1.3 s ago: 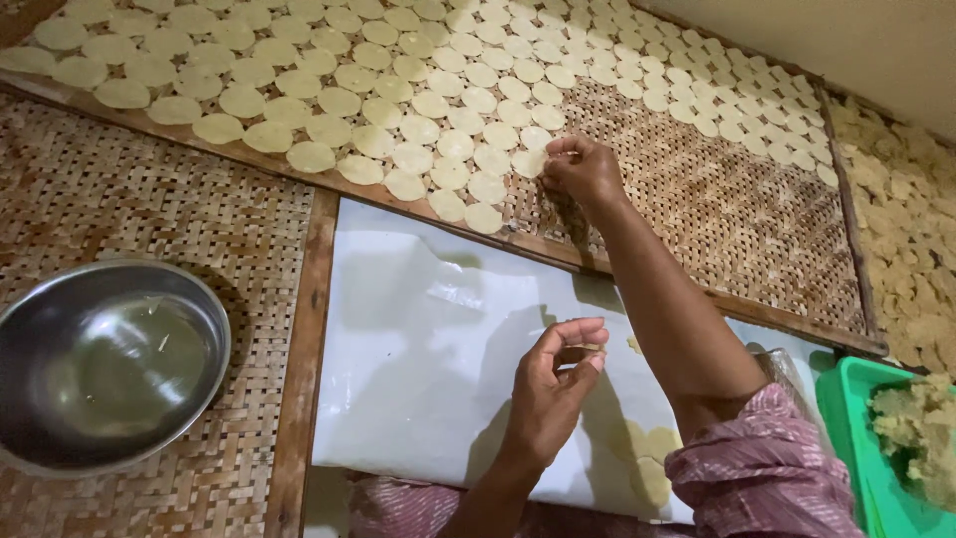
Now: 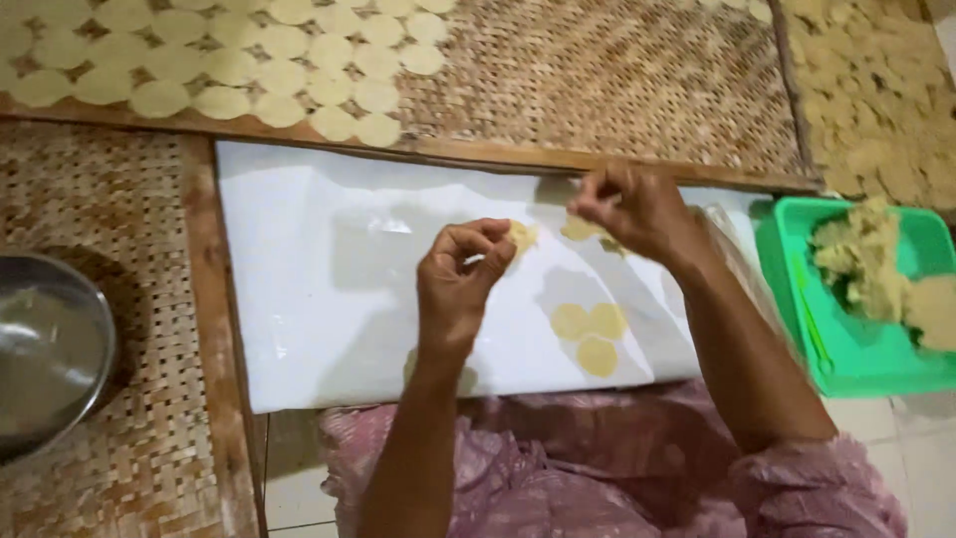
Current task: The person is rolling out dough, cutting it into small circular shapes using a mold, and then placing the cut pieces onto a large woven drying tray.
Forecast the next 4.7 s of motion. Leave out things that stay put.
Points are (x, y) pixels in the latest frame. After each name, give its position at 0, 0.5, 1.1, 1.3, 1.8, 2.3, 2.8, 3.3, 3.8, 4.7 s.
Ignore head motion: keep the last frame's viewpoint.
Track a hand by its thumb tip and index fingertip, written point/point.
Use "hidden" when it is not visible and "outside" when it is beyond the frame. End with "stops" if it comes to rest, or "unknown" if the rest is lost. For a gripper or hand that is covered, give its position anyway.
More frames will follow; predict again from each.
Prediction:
left hand: (507, 247)/(496, 249) (505, 252)/(507, 250) (521, 308)/(524, 292) (510, 312)/(516, 291) stops
right hand: (575, 209)/(589, 206) (629, 324)/(621, 309) (625, 360)/(597, 333) (623, 364)/(600, 334) (612, 343)/(592, 328) (599, 352)/(592, 331) (603, 327)/(602, 319) (620, 231)/(622, 227) (634, 273)/(629, 268) (601, 330)/(609, 321)

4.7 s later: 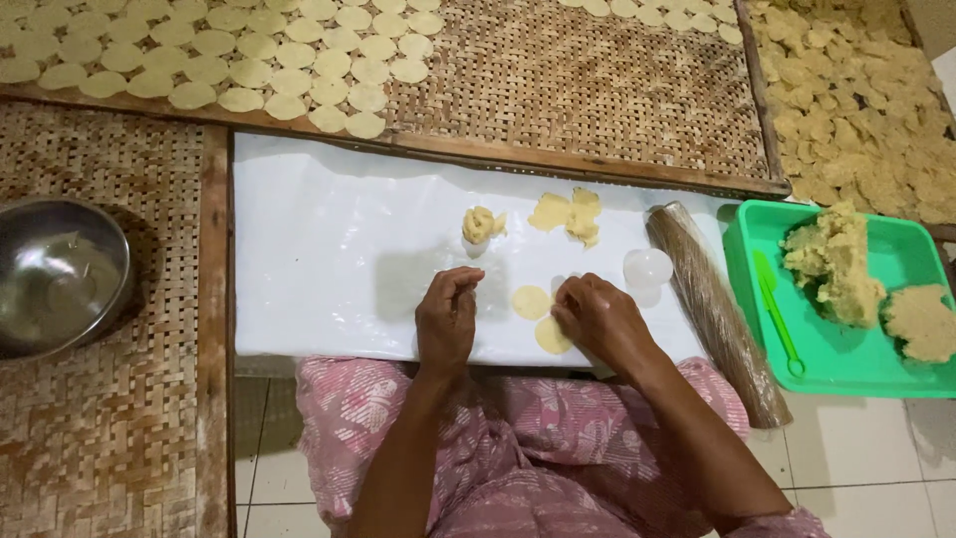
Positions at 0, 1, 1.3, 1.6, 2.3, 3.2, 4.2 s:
thin round dough disc: (563, 303) (579, 293) (555, 285) (546, 278) (513, 231) (435, 107) (433, 101)
left hand: (466, 289)/(477, 273) (464, 289)/(475, 274) (516, 281)/(512, 258) (518, 271)/(517, 249) (476, 232)/(482, 210) (420, 223)/(428, 203) (428, 220)/(435, 199)
right hand: (557, 313)/(566, 306) (595, 294)/(594, 285) (581, 283)/(576, 274) (580, 282)/(573, 271) (534, 223)/(534, 204) (454, 101)/(451, 90) (452, 101)/(452, 86)

